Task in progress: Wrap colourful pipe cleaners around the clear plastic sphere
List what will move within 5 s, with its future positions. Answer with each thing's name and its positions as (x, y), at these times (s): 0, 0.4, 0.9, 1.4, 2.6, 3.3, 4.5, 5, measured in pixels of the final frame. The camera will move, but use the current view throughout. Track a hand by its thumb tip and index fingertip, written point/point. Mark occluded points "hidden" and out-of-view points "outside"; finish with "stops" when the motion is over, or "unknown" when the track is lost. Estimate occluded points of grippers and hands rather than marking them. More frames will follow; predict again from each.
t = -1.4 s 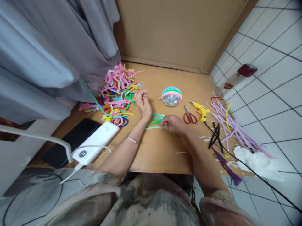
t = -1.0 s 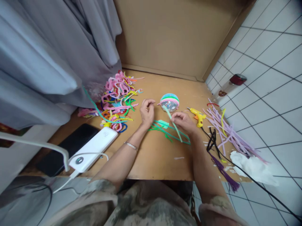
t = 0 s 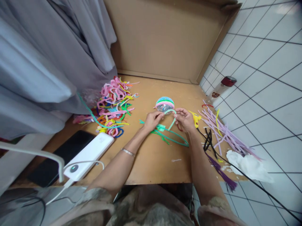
pale mint green pipe cleaner: (174, 112) (175, 111) (177, 110) (176, 110) (166, 113) (165, 111) (166, 107) (165, 107)
left hand: (164, 114)/(164, 117) (168, 118)/(166, 120) (168, 120)/(166, 122) (165, 117)/(163, 117) (157, 112)/(159, 112) (157, 110)/(157, 109) stops
right hand: (173, 114)/(176, 111) (174, 112)/(177, 109) (176, 111)/(177, 109) (175, 111)/(176, 110) (172, 115)/(171, 115) (170, 112)/(170, 112) stops

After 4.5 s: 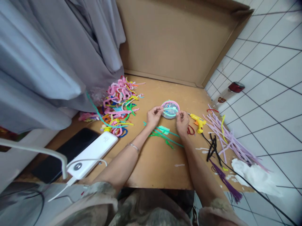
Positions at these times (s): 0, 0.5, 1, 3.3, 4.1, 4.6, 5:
pale mint green pipe cleaner: (171, 109) (171, 109) (170, 112) (167, 121) stops
right hand: (178, 112)/(178, 114) (177, 114)/(177, 115) (176, 115)/(176, 116) (180, 113)/(177, 108) stops

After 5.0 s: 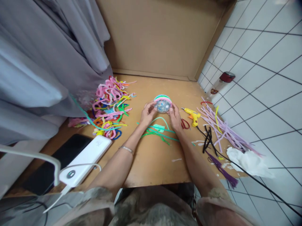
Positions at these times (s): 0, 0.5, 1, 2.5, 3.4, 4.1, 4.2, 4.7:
lilac pipe cleaner: hidden hidden hidden hidden hidden (214, 114) (214, 111) (208, 108)
left hand: (157, 108)/(156, 104) (156, 108)/(156, 103) (156, 107)/(155, 103) (153, 109)/(154, 105) (152, 108)/(153, 106) (150, 108)/(153, 105) (151, 108)/(154, 105) (163, 115)/(167, 107)
right hand: (171, 108)/(170, 103) (171, 108)/(169, 103) (170, 110)/(169, 102) (214, 113)/(211, 112) (221, 116)/(218, 116) (213, 116)/(210, 114) (213, 115)/(208, 113) (206, 110)/(203, 109)

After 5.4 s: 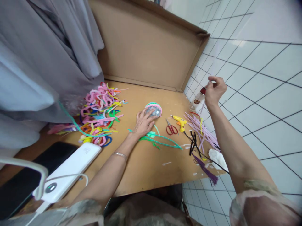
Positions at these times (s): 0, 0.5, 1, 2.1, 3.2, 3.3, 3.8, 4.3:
lilac pipe cleaner: (206, 97) (157, 111) (145, 108) (148, 108) (168, 108) (168, 109) (168, 110) (158, 110)
left hand: (153, 122)/(157, 117) (143, 114)/(139, 105) (132, 108)/(136, 110) (143, 108)/(146, 110) (156, 118)/(154, 121) (156, 118)/(154, 122) (156, 119)/(154, 122) (148, 112)/(145, 115)
right hand: (209, 80)/(206, 78) (160, 114)/(158, 113) (161, 114)/(158, 114) (145, 125)/(147, 127) (156, 115)/(158, 118) (155, 116)/(156, 119) (154, 117)/(155, 119) (169, 110)/(168, 114)

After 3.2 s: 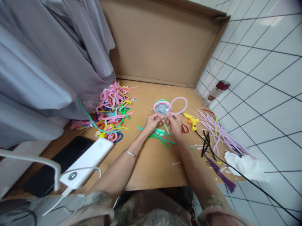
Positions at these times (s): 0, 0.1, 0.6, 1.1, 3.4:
lilac pipe cleaner: (179, 105) (178, 106) (179, 107) (167, 108) (159, 112)
left hand: (165, 116)/(163, 119) (165, 116)/(163, 120) (165, 117)/(164, 120) (157, 109)/(154, 112) (150, 107)/(149, 111)
right hand: (166, 113)/(167, 116) (164, 114)/(166, 117) (163, 115)/(164, 117) (179, 108)/(179, 112) (167, 107)/(168, 110)

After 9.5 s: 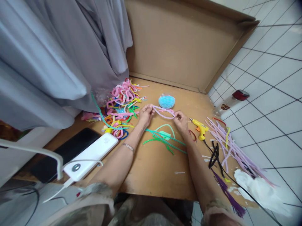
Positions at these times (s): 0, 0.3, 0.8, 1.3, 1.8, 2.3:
lilac pipe cleaner: (164, 113) (168, 118) (169, 124) stops
left hand: (154, 103)/(152, 108) (162, 108)/(159, 112) (166, 112)/(164, 115) (169, 114)/(167, 113) stops
right hand: (175, 119)/(175, 118) (173, 112)/(170, 112) (165, 115)/(164, 117) (168, 113)/(168, 115) (168, 112)/(169, 114) (167, 113)/(169, 112)

